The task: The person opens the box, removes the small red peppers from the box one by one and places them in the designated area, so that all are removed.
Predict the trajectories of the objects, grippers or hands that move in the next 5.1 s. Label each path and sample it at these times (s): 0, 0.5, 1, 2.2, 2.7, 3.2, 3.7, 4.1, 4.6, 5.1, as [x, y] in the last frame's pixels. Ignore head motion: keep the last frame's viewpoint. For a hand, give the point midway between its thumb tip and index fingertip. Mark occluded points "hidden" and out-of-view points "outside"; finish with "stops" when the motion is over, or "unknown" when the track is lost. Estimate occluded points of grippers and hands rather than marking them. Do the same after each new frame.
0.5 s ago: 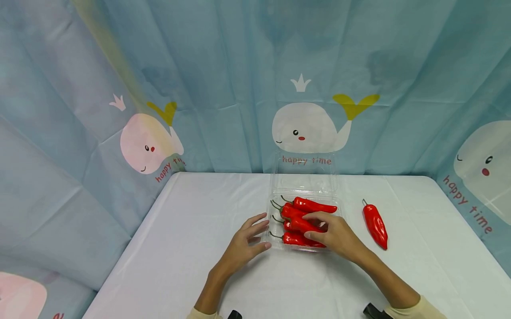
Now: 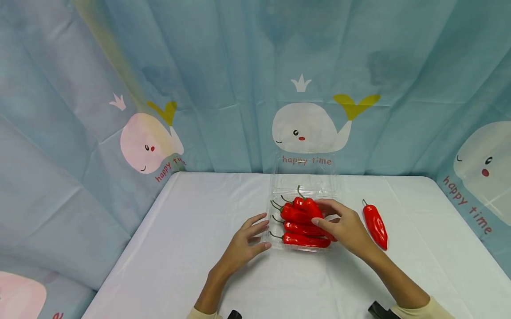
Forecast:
red pepper: [317, 217] [332, 215] [348, 215] [396, 219] [404, 222] [408, 223] [406, 225] [406, 226] stops
right hand: [310, 214] [325, 204] [345, 203] [398, 206] [409, 208] [411, 209] [408, 212] [408, 213] stops

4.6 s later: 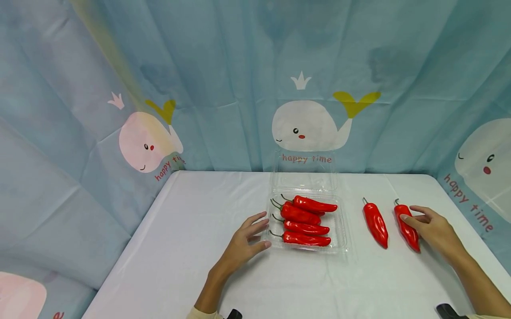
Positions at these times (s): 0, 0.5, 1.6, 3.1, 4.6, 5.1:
right hand: [409, 214] [411, 214] [408, 212] [354, 198] [307, 206] [306, 205]

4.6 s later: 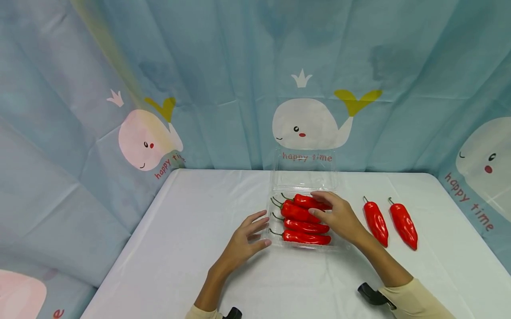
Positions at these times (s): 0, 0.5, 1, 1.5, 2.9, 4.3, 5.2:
red pepper: [314, 203] [313, 203] [314, 204] [314, 204] [323, 198] [372, 204] [407, 209]
right hand: [307, 205] [306, 204] [306, 205] [306, 205] [317, 194] [373, 197] [412, 203]

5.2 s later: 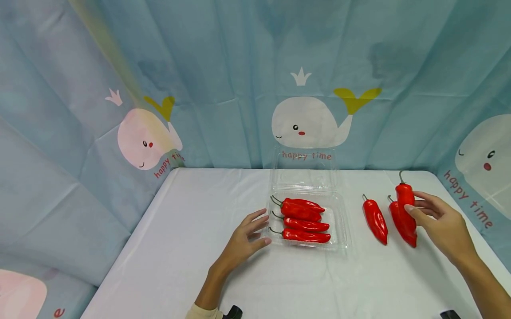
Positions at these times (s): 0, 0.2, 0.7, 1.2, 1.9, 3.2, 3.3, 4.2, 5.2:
red pepper: [406, 207] [414, 211] [423, 214] [425, 218] [427, 222] [428, 224] [428, 224] [435, 224] [435, 224]
right hand: [411, 201] [418, 203] [431, 205] [433, 210] [434, 215] [437, 214] [437, 214] [427, 206] [385, 194]

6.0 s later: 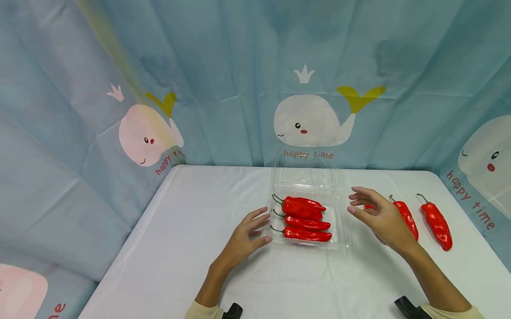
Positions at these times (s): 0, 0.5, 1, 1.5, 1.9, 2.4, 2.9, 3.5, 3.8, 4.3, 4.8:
red pepper: [302, 210] [302, 210] [302, 210] [302, 210] [302, 210] [302, 209] [302, 209] [302, 208] [304, 206] [311, 201] [324, 199]
right hand: [348, 200] [325, 206] [310, 209] [300, 209] [297, 209] [297, 210] [297, 212] [298, 211] [301, 207] [309, 202] [322, 198]

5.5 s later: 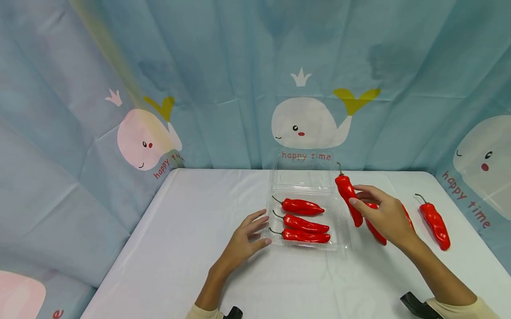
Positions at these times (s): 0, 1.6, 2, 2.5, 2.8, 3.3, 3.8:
red pepper: [350, 198] [429, 204] [442, 208] [452, 213] [455, 216] [456, 220] [456, 221]
right hand: [350, 195] [437, 202] [453, 206] [465, 211] [468, 214] [470, 218] [469, 219]

